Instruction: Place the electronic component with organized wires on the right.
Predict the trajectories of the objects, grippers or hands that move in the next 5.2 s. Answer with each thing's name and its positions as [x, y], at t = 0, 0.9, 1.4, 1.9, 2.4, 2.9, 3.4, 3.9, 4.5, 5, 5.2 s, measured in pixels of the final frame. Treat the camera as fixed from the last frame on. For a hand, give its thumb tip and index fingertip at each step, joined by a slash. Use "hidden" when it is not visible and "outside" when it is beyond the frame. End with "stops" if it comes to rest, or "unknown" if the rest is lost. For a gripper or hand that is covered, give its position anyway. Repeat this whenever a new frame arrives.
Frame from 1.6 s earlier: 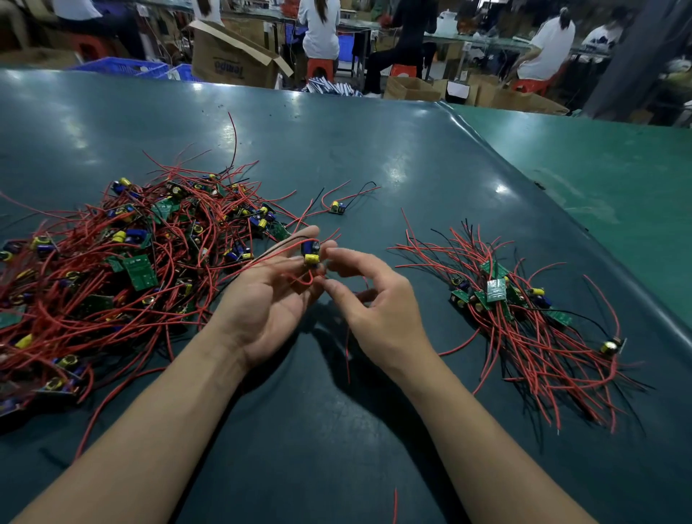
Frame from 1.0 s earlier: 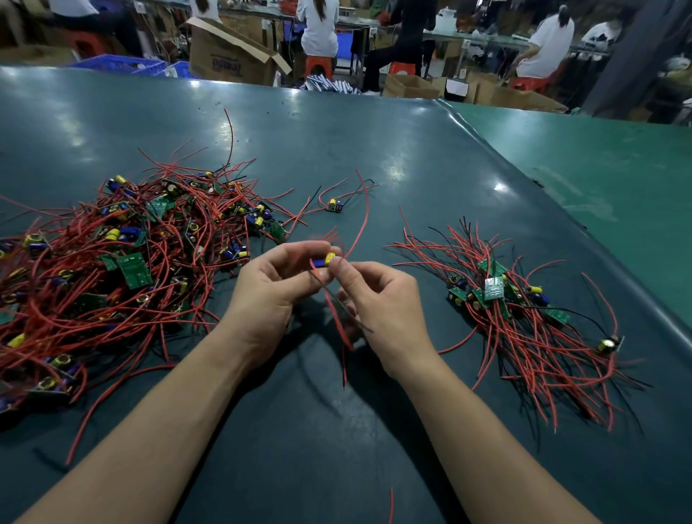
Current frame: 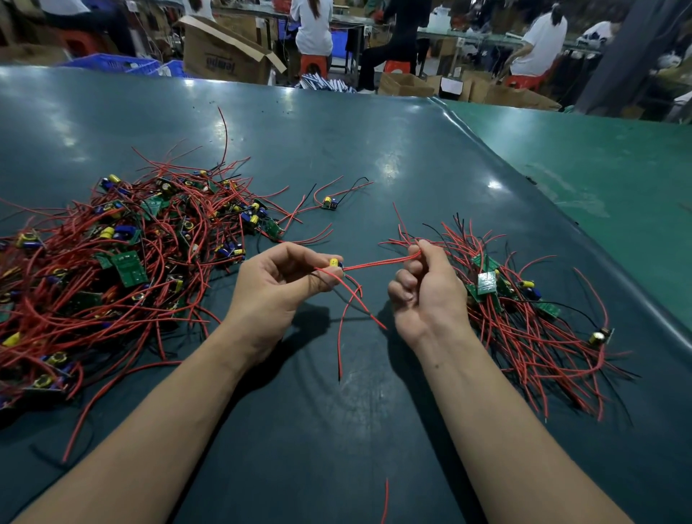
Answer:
small green circuit board with red and black wires: [334, 265] [324, 256] [329, 259] [329, 254] [270, 239] [332, 295] [331, 289] [347, 310] [351, 326] [341, 301] [346, 318]
left hand: [337, 280]/[325, 268] [324, 274]/[309, 262] [331, 277]/[315, 267] [329, 274]/[314, 261] [256, 215]/[282, 230] [342, 269]/[355, 284] [337, 269]/[350, 285] [345, 282]/[354, 302] [361, 296]/[366, 321] [341, 276]/[354, 291] [358, 290]/[360, 315]
right hand: [416, 241]/[411, 250] [422, 242]/[416, 254] [340, 252]/[336, 267] [432, 237]/[422, 248] [348, 256]/[370, 283] [341, 244]/[332, 264] [354, 236]/[333, 271] [364, 247]/[352, 258] [417, 224]/[395, 238] [337, 260]/[335, 286] [388, 237]/[374, 251]

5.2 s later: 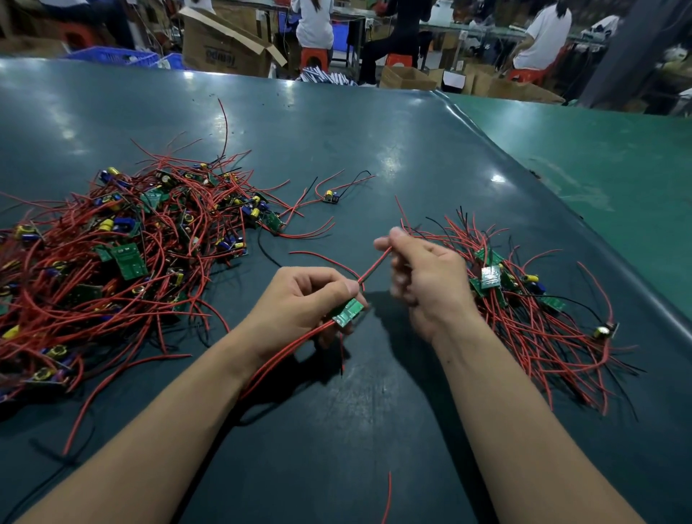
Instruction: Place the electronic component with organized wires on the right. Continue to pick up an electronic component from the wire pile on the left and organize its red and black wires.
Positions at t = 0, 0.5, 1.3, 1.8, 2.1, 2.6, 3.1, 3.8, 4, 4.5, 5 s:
small green circuit board with red and black wires: [348, 312] [339, 296] [457, 263] stops
small green circuit board with red and black wires: hidden hidden hidden hidden hidden [221, 227] [344, 268] [344, 274] [343, 256] [345, 263] [353, 265]
left hand: [361, 284]/[363, 309] [325, 241]/[340, 249] [239, 243]/[215, 202] [216, 247]/[198, 232] [209, 215]/[205, 206] [226, 255]/[217, 218] [323, 264]/[343, 247] [335, 263]/[335, 256] [335, 264]/[328, 252] [341, 283]/[331, 254] [351, 285]/[349, 261]
right hand: [392, 230]/[377, 244] [338, 269]/[329, 292] [429, 234]/[407, 241] [417, 236]/[399, 247] [417, 238]/[400, 251] [416, 242]/[399, 254] [350, 252]/[336, 248] [351, 265]/[356, 261] [371, 252]/[376, 250] [357, 259]/[354, 259] [360, 255]/[354, 271]

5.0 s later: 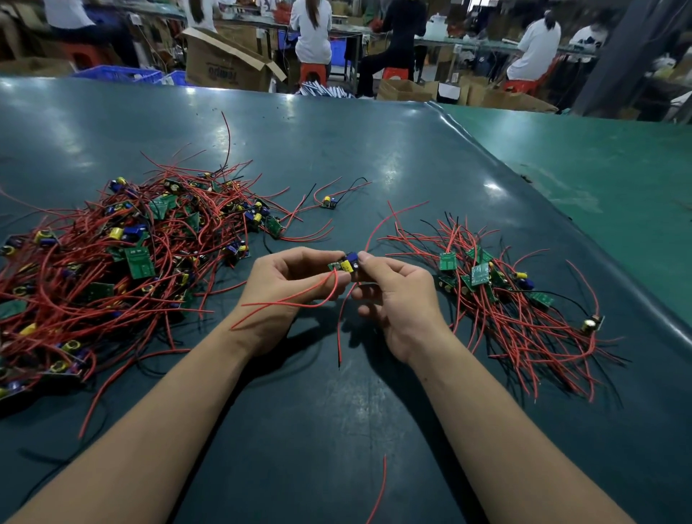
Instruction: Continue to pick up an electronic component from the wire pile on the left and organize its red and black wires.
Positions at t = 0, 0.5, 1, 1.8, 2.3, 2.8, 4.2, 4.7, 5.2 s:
small green circuit board with red and black wires: [348, 263] [338, 269] [343, 274] [343, 274] [343, 275] [336, 263] [329, 288] [336, 305] [330, 316]
left hand: [346, 281]/[345, 259] [352, 283]/[344, 265] [354, 284]/[348, 274] [356, 285]/[350, 277] [354, 285]/[350, 278] [348, 275]/[345, 258] [340, 261]/[350, 278] [350, 280]/[334, 293] [350, 298]/[329, 306]
right hand: [355, 254]/[350, 268] [353, 262]/[352, 265] [368, 252]/[359, 256] [418, 238]/[415, 217] [430, 238]/[421, 229] [361, 250]/[351, 267] [349, 250]/[345, 265] [356, 249]/[346, 265] [383, 250]/[380, 238]

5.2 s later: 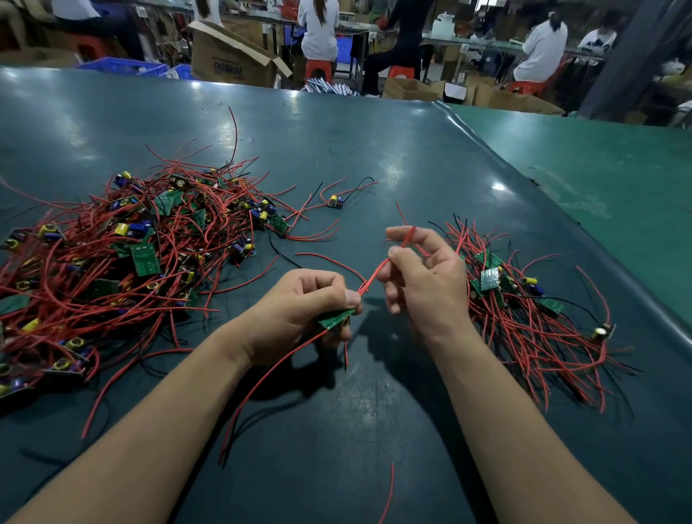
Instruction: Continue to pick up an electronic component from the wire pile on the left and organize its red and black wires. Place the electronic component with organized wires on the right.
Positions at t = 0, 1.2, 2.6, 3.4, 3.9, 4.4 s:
small green circuit board with red and black wires: [336, 318] [332, 294] [491, 281] stops
left hand: [359, 301]/[337, 309] [352, 273]/[334, 291] [262, 219]/[286, 233] [196, 250]/[167, 237] [173, 247]/[167, 206] [328, 267]/[346, 236]
right hand: [392, 252]/[390, 240] [428, 217]/[405, 236] [412, 242]/[396, 253] [364, 262]/[354, 276] [366, 263]/[354, 279] [353, 259]/[333, 277]

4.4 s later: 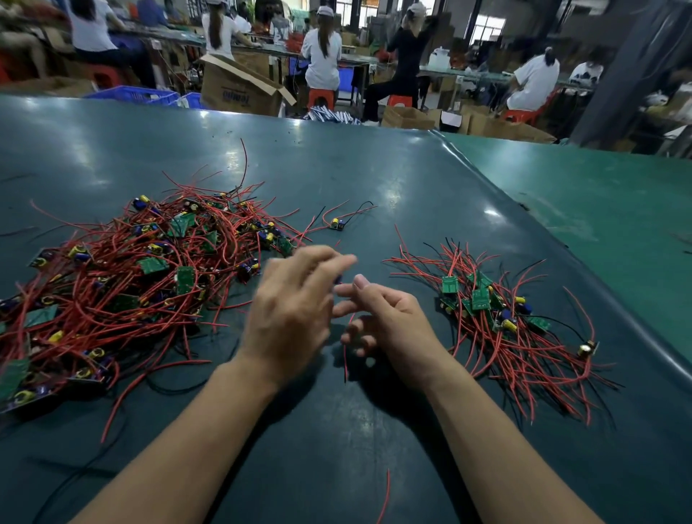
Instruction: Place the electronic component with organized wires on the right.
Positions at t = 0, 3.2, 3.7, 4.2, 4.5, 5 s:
small green circuit board with red and black wires: hidden [263, 228] [304, 256] [340, 280] [348, 278] [343, 276]
right hand: [353, 278]/[335, 294] [245, 237]/[255, 222] unknown

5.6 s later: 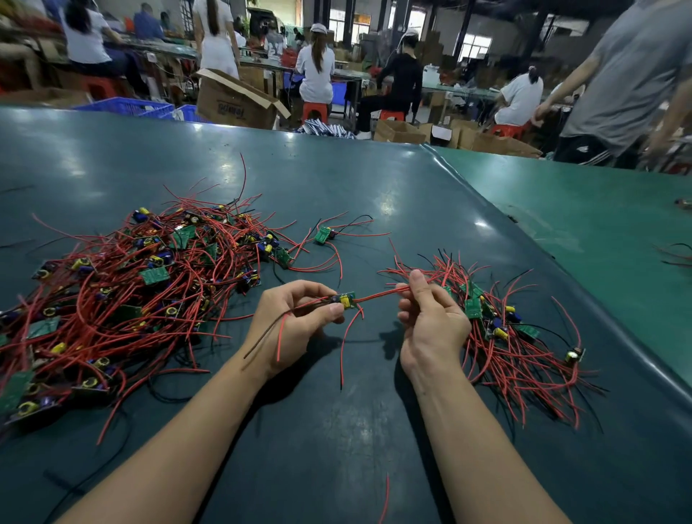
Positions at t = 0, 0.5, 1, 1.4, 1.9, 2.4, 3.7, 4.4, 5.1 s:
small green circuit board with red and black wires: [346, 300] [338, 300] [341, 300] [303, 274] [315, 274] [334, 288] [354, 306] [337, 290] [468, 293]
left hand: [339, 309]/[337, 300] [333, 310]/[328, 301] [334, 308]/[332, 300] [297, 281]/[294, 272] [312, 283]/[312, 259] [332, 293]/[335, 269] [351, 308]/[353, 290] [333, 290]/[332, 273] [297, 274]/[296, 271]
right hand: [410, 272]/[410, 279] [410, 272]/[408, 282] [438, 275]/[419, 278] [388, 269]/[381, 276] [318, 298]/[320, 265] [351, 276]/[344, 267] [432, 263]/[424, 278] [359, 277]/[346, 299] [456, 281]/[454, 286]

